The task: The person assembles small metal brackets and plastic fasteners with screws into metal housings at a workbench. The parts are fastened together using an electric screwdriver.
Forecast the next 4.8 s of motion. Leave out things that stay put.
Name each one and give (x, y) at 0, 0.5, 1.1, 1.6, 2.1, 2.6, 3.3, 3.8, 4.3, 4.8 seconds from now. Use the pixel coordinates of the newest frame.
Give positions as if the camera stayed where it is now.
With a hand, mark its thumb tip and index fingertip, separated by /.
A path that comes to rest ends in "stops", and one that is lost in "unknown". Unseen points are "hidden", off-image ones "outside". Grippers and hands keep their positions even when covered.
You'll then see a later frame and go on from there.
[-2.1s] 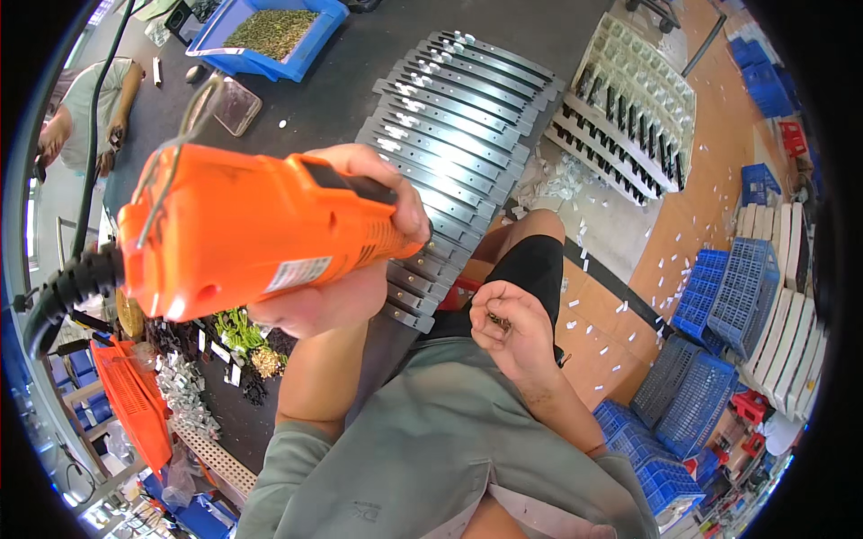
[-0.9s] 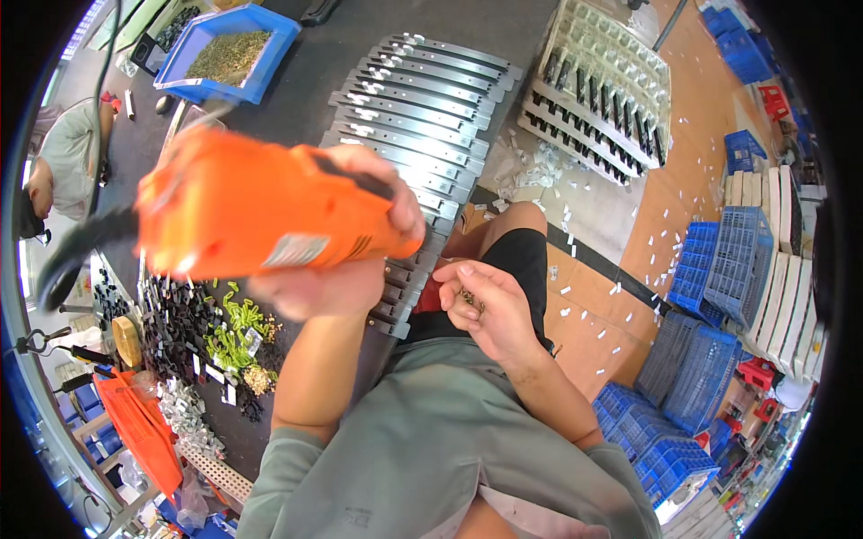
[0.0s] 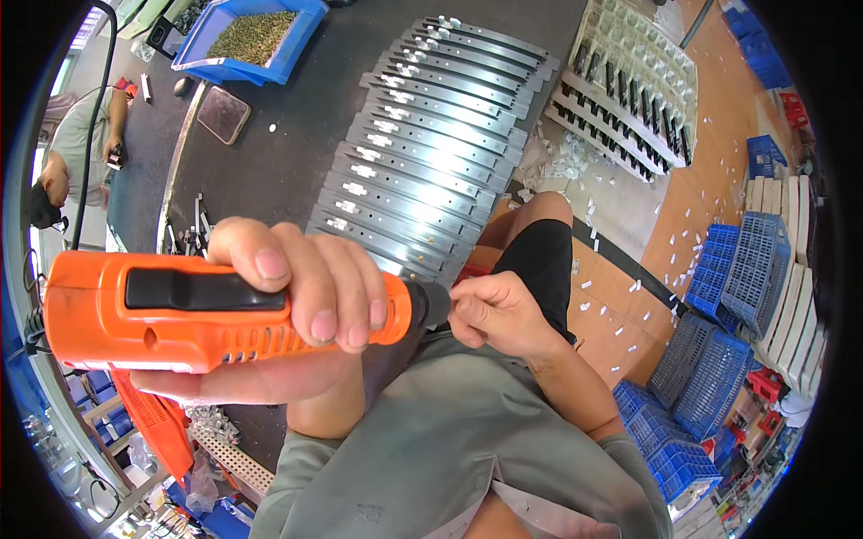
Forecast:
orange electric screwdriver: (236, 310) (294, 245) (304, 255) (286, 278) (255, 321) (299, 274) (330, 264) (318, 229) (317, 218) (355, 197)
handful of small brass screws: hidden hidden hidden (482, 287) (496, 285) (510, 283) hidden hidden hidden hidden
left hand: (137, 399)/(265, 254) (235, 362)/(382, 164) (255, 383)/(400, 174) (168, 431)/(372, 168) (132, 431)/(265, 268) (249, 420)/(368, 180) (265, 412)/(412, 192) (199, 347)/(377, 131) (144, 355)/(362, 133) (260, 371)/(430, 140)
right hand: (464, 300)/(437, 316) (485, 270)/(466, 279) (482, 271)/(456, 266) (482, 255)/(450, 258) (468, 288)/(442, 308) (509, 260)/(474, 247) (501, 259)/(473, 252) (477, 262)/(459, 260) (473, 257)/(451, 236) (502, 239)/(476, 235)

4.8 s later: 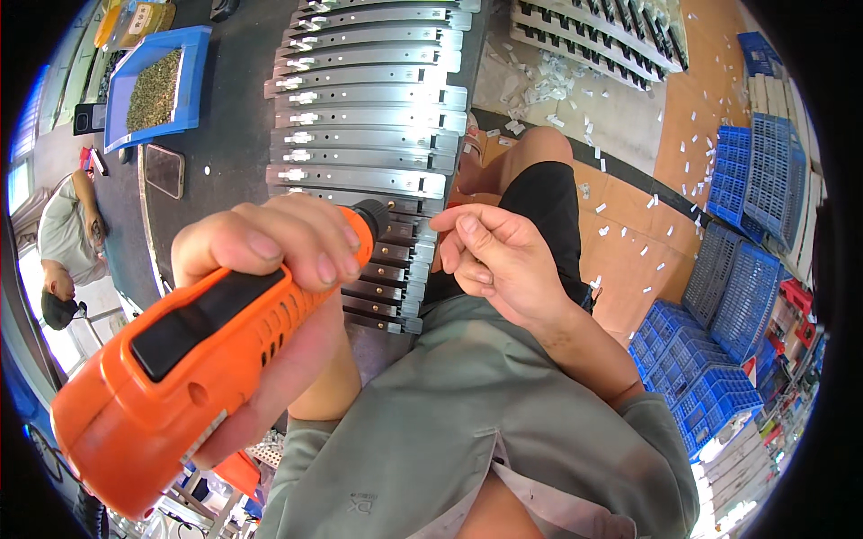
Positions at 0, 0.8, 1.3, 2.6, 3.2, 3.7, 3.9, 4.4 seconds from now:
orange electric screwdriver: (216, 344) (251, 427) (311, 350) (197, 290) (178, 346) (182, 336) (190, 271) (202, 280)
handful of small brass screws: hidden hidden hidden (479, 258) (483, 250) (486, 244) (487, 242) hidden
left hand: (223, 485)/(254, 248) (196, 518)/(188, 404) (141, 465)/(153, 380) (189, 431)/(234, 187) (114, 477)/(156, 300) (115, 475)/(138, 299) (166, 438)/(197, 163) (209, 445)/(262, 167)
right hand: (470, 225)/(438, 228) (447, 265)/(427, 284) (415, 270)/(396, 285) (474, 227)/(436, 230) (452, 233)/(431, 238) (446, 246)/(413, 253) (480, 216)/(442, 214) (467, 230)/(439, 225)

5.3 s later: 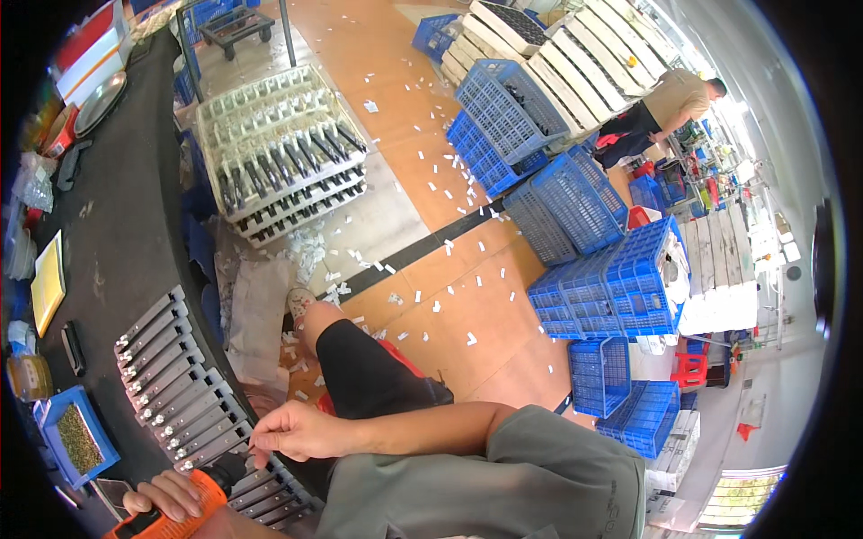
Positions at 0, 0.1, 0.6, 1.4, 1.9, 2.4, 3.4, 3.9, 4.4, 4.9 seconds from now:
orange electric screwdriver: (178, 512) (185, 504) (159, 519) (145, 493) (149, 496) (134, 487) (98, 462) (122, 459) (112, 434) (112, 488)
right hand: (258, 442)/(251, 447) (258, 439)/(253, 449) (271, 441)/(251, 447) (278, 416)/(263, 426) (264, 432)/(261, 445) (243, 426)/(253, 447) (292, 407)/(274, 417) (281, 418)/(269, 428) (252, 401)/(247, 417) (225, 407)/(225, 425)

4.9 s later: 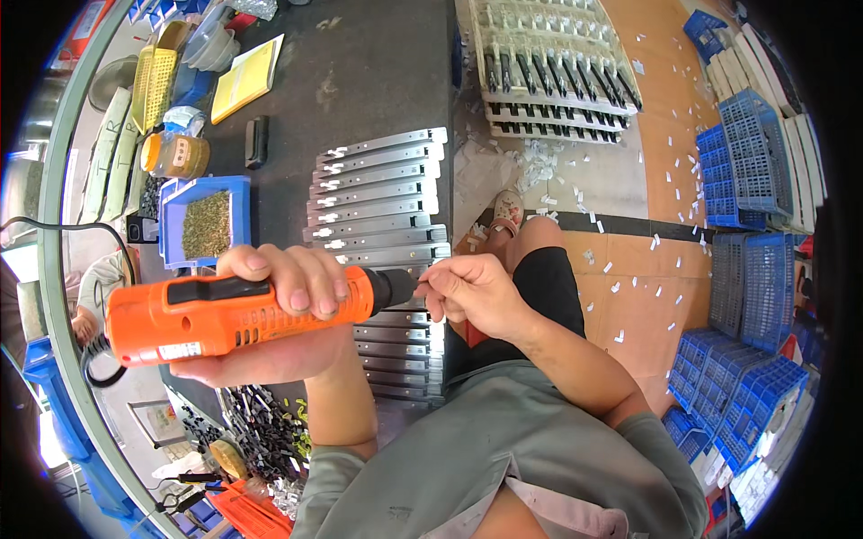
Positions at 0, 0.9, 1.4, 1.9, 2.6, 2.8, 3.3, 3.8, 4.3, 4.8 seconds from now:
orange electric screwdriver: (249, 310) (243, 316) (251, 314) (284, 297) (246, 319) (250, 364) (235, 367) (240, 352) (259, 277) (275, 261)
left hand: (174, 376)/(251, 259) (161, 378)/(233, 268) (199, 403)/(272, 252) (255, 384)/(330, 234) (185, 416)/(251, 265) (197, 459)/(246, 327) (190, 462)/(222, 341) (173, 432)/(220, 328) (224, 364)/(291, 215) (263, 320)/(310, 211)
right hand: (434, 273)/(417, 289) (433, 291)/(427, 312) (464, 253)/(445, 263) (478, 254)/(453, 259) (468, 260)/(446, 270) (452, 272)/(427, 281) (427, 286)/(414, 292) (423, 294)/(415, 318) (481, 246)/(454, 244) (461, 263)/(443, 250)

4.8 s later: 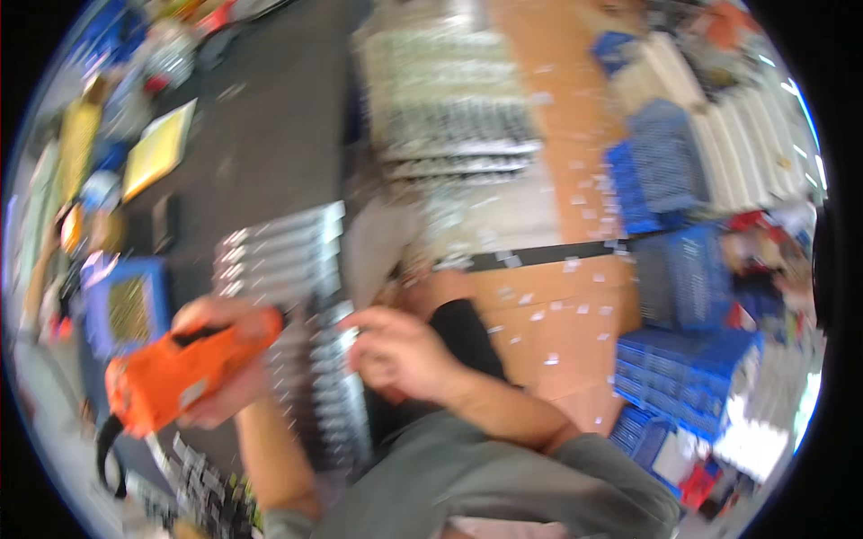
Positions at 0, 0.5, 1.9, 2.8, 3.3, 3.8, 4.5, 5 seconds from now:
orange electric screwdriver: (189, 367) (171, 360) (177, 312) (187, 371) (248, 383) (143, 375) (170, 272) (148, 326)
left hand: (189, 423)/(212, 312) (142, 405)/(156, 306) (151, 372)/(216, 269) (118, 450)/(143, 335) (115, 453)/(152, 362) (102, 439)/(97, 320) (136, 331)/(209, 234) (96, 392)/(138, 255)
right hand: (365, 337)/(346, 326) (327, 323)/(314, 334) (387, 315)/(362, 321) (334, 321)/(323, 333) (323, 357)/(323, 379) (379, 321)/(358, 314) (393, 330)/(361, 329) (319, 294)/(299, 290)

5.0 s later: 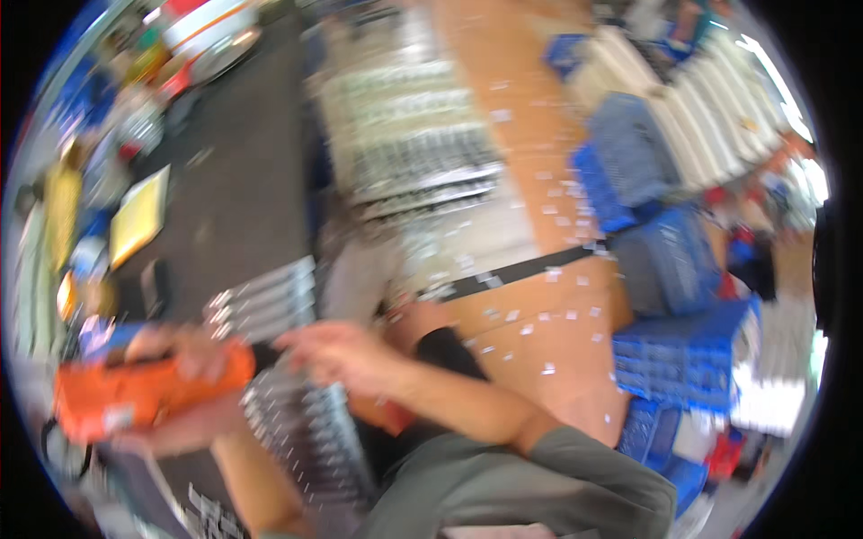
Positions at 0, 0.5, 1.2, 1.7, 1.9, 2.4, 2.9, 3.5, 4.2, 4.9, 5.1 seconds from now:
orange electric screwdriver: (155, 387) (211, 385) (153, 351) (171, 351) (168, 365) (151, 406) (143, 400) (167, 359) (167, 361) (158, 358) (162, 333)
handful of small brass screws: hidden hidden (372, 341) (367, 356) hidden hidden hidden (349, 349) (340, 347) (330, 344) hidden
left hand: (115, 445)/(139, 327) (110, 460)/(132, 358) (121, 427)/(165, 293) (148, 421)/(199, 309) (136, 436)/(188, 308) (101, 477)/(132, 369) (89, 456)/(123, 349) (141, 433)/(189, 312) (123, 431)/(174, 309) (113, 438)/(155, 303) (121, 411)/(177, 282)
right hand: (303, 344)/(285, 342) (289, 362)/(295, 381) (376, 327)/(352, 322) (363, 332)/(339, 343) (339, 338)/(321, 349) (297, 364)/(297, 386) (299, 380)/(291, 382) (341, 337)/(314, 333) (314, 341)/(302, 349) (314, 312)/(297, 340) (329, 320)/(310, 326)

